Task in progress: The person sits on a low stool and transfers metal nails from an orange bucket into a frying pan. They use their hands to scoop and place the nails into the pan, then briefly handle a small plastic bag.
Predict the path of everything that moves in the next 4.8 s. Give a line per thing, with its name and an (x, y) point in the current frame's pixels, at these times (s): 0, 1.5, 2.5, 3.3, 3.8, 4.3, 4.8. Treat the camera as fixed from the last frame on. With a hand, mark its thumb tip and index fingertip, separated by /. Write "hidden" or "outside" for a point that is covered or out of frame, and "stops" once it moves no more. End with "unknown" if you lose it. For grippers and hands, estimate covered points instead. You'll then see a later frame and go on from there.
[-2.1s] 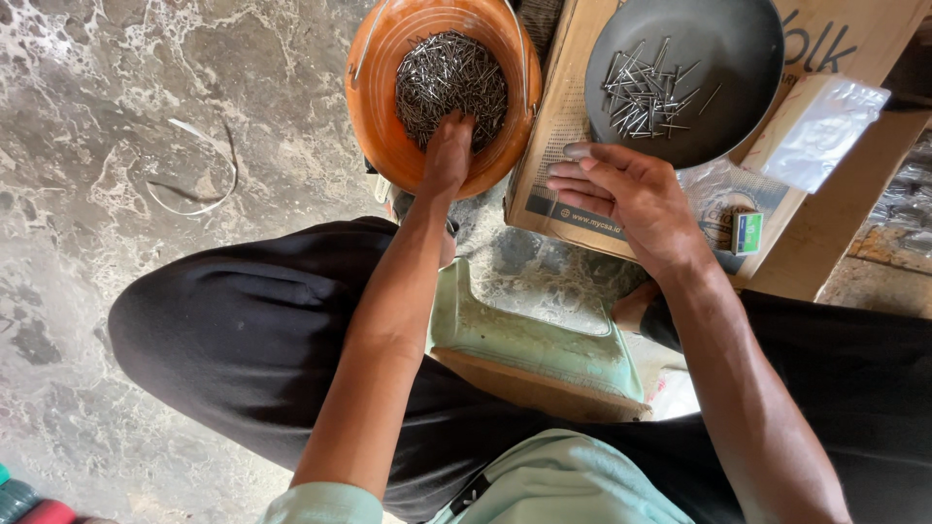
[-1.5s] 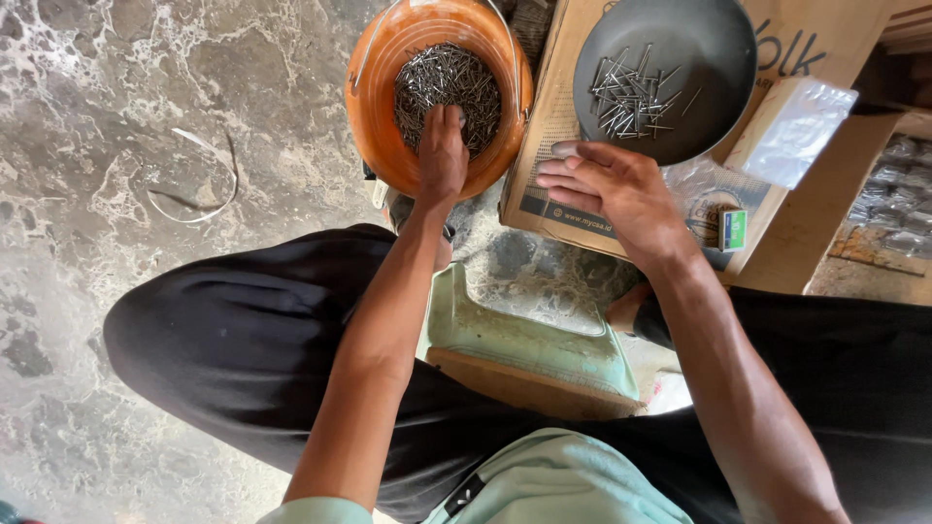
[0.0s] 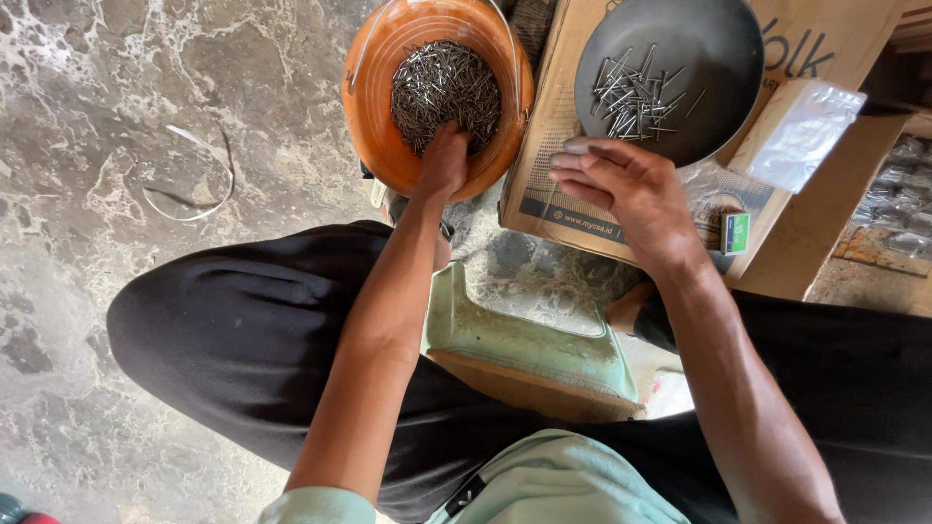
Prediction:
left hand: (467, 153)/(468, 136) (640, 123)/(641, 121) (453, 165)/(469, 127) (469, 155)/(463, 142) (457, 156)/(457, 131) (607, 158)/(626, 148) (451, 156)/(448, 125)
right hand: (583, 159)/(569, 144) (673, 116)/(617, 124) (642, 154)/(627, 152) (569, 175)/(554, 158) (574, 178)/(559, 162) (658, 117)/(609, 120) (659, 138)/(642, 124)

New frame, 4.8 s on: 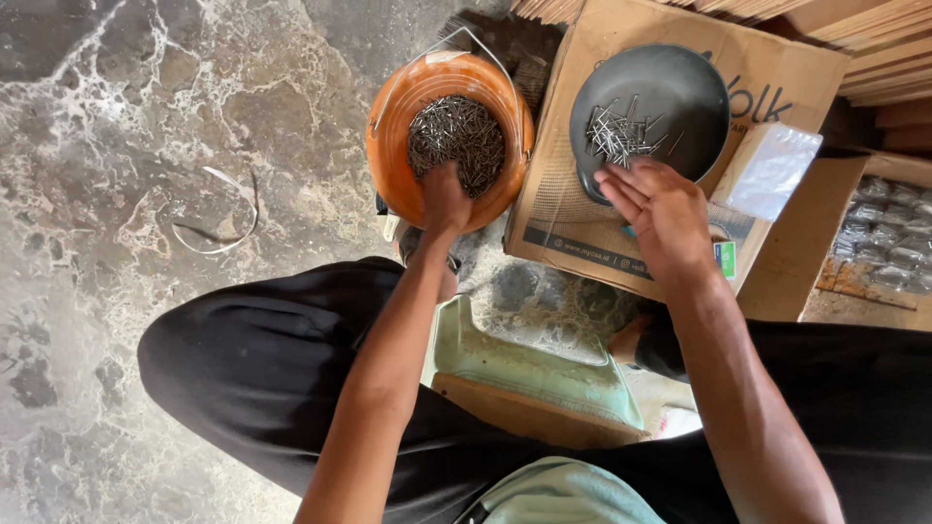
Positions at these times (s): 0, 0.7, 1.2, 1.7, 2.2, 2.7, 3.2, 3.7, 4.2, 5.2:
left hand: (459, 193)/(456, 167) (457, 204)/(462, 190) (456, 187)/(457, 171) (457, 177)/(454, 166) (615, 197)/(619, 179) (458, 182)/(453, 166) (471, 189)/(475, 168) (477, 192)/(475, 178) (476, 199)/(472, 182) (501, 146)/(506, 137)
right hand: (639, 167)/(625, 158) (569, 193)/(559, 183) (568, 192)/(556, 184) (562, 203)/(550, 191) (631, 162)/(599, 162) (621, 167)/(611, 155) (574, 189)/(560, 177) (568, 191)/(557, 179) (566, 193)/(555, 180) (575, 191)/(559, 178)

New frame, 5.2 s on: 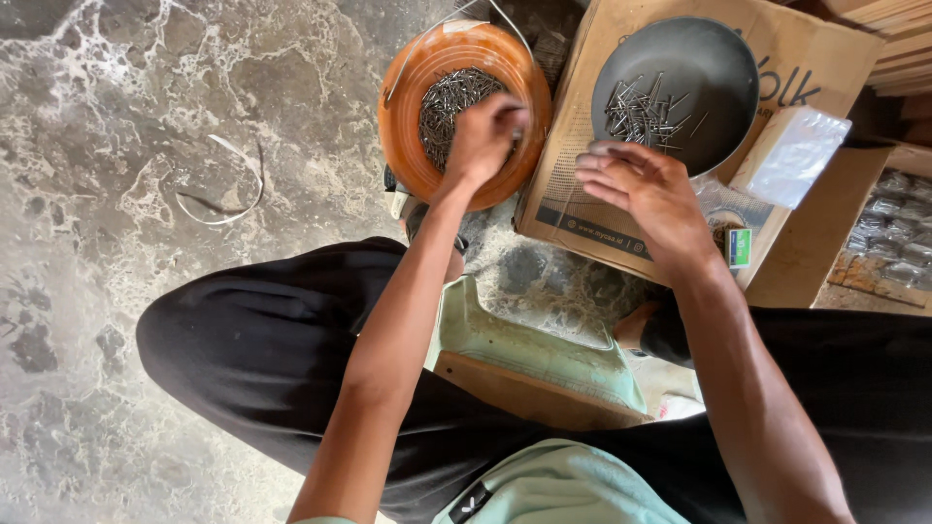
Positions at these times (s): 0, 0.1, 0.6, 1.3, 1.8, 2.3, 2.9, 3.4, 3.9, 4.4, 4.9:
small bunch of metal nails: (518, 128) (579, 117) (653, 139) hidden hidden hidden hidden hidden hidden hidden hidden
small bunch of metal nails: hidden hidden hidden hidden hidden hidden (489, 114) (648, 163) hidden hidden hidden
left hand: (523, 120)/(528, 110) (574, 135)/(587, 126) (569, 94)/(569, 86) (492, 178)/(485, 156) (498, 168)/(496, 155) (496, 170)/(494, 157) (487, 121)/(496, 109) (640, 134)/(643, 117) (481, 178)/(479, 156) (481, 174)/(479, 156) (485, 178)/(482, 164)
right hand: (603, 165)/(585, 151) (616, 143)/(598, 142) (716, 115)/(669, 125) (588, 163)/(571, 158) (586, 165)/(571, 159) (593, 160)/(576, 154) (600, 166)/(578, 158) (685, 126)/(644, 133) (653, 139)/(638, 129) (604, 163)/(592, 153) (600, 164)/(586, 156)

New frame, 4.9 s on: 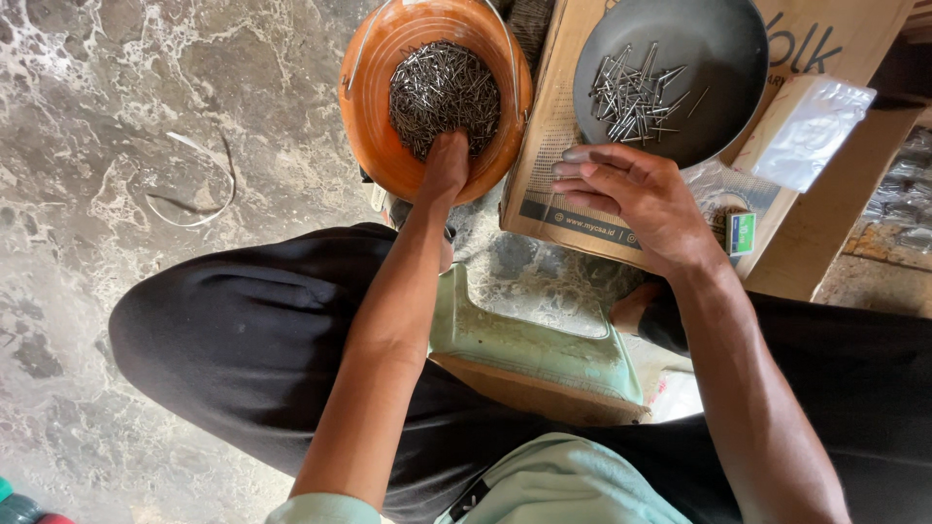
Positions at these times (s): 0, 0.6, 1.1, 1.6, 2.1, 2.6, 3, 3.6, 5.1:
left hand: (468, 157)/(464, 141) (467, 159)/(458, 148) (466, 118)/(464, 111) (611, 147)/(639, 142) (522, 84)/(532, 58) (466, 158)/(463, 127) (469, 156)/(474, 137) (466, 157)/(461, 140) (461, 133)/(462, 125)
right hand: (579, 169)/(565, 156) (579, 171)/(565, 158) (587, 177)/(571, 160) (663, 138)/(657, 134) (694, 133)/(687, 129) (592, 181)/(575, 153) (562, 190)/(547, 169) (560, 182)/(547, 159) (685, 131)/(675, 111)

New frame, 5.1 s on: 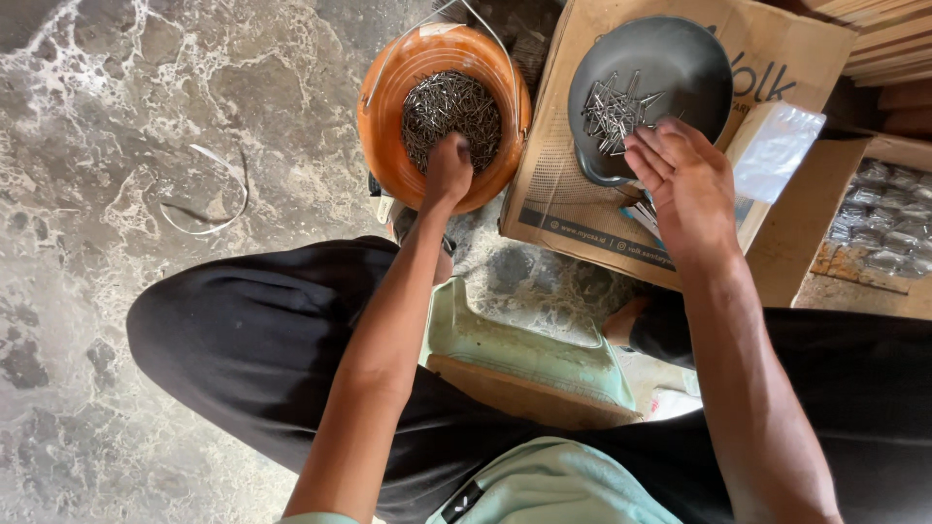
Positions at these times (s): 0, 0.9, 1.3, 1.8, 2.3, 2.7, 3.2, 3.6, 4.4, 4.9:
small bunch of metal nails: hidden hidden hidden hidden (472, 122) (634, 142) (644, 141) hidden hidden hidden
left hand: (468, 150)/(469, 143) (474, 171)/(474, 156) (477, 177)/(473, 161) (466, 176)/(464, 155) (480, 131)/(487, 125) (631, 147)/(628, 154) (633, 137)/(627, 109) (465, 161)/(464, 157) (467, 187)/(463, 171) (473, 188)/(465, 180)
right hand: (667, 134)/(658, 121) (613, 135)/(600, 118) (608, 136)/(594, 124) (619, 131)/(605, 119) (635, 129)/(626, 115) (645, 128)/(622, 140) (669, 137)/(648, 134) (639, 157)/(617, 146) (584, 178)/(567, 166) (577, 171)/(561, 160)

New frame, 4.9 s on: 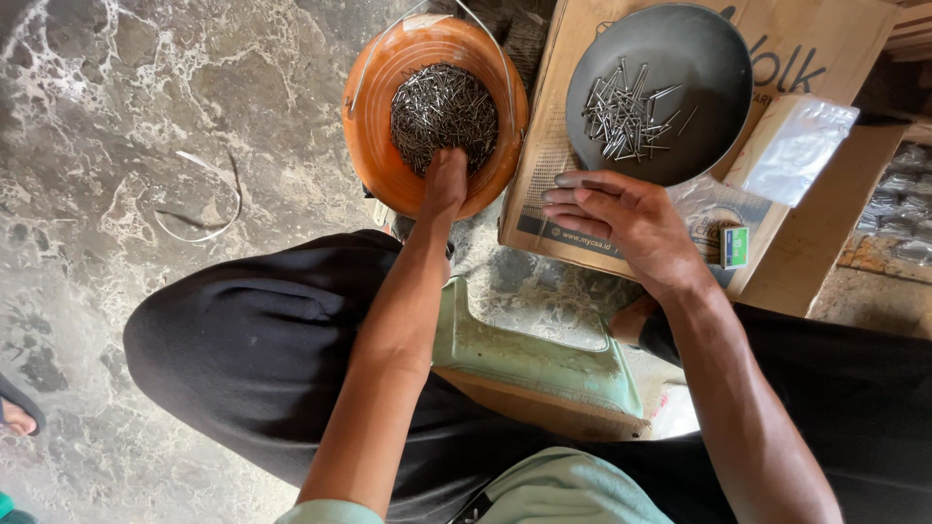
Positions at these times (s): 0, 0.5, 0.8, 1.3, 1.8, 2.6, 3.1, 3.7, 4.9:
small bunch of metal nails: hidden hidden (444, 152) (616, 160) (642, 148) hidden hidden hidden hidden
left hand: (472, 184)/(463, 176) (457, 176)/(454, 157) (449, 156)/(453, 154) (580, 186)/(612, 161) (560, 125)/(565, 94) (454, 185)/(465, 161) (469, 169)/(479, 155) (465, 164)/(468, 149) (650, 193)/(651, 160)
right hand: (574, 195)/(557, 179) (572, 197)/(554, 181) (565, 202)/(549, 183) (625, 140)/(588, 160) (702, 137)/(655, 143) (665, 152)/(633, 147) (619, 154)/(591, 155) (624, 153)/(593, 155) (667, 164)/(657, 164)

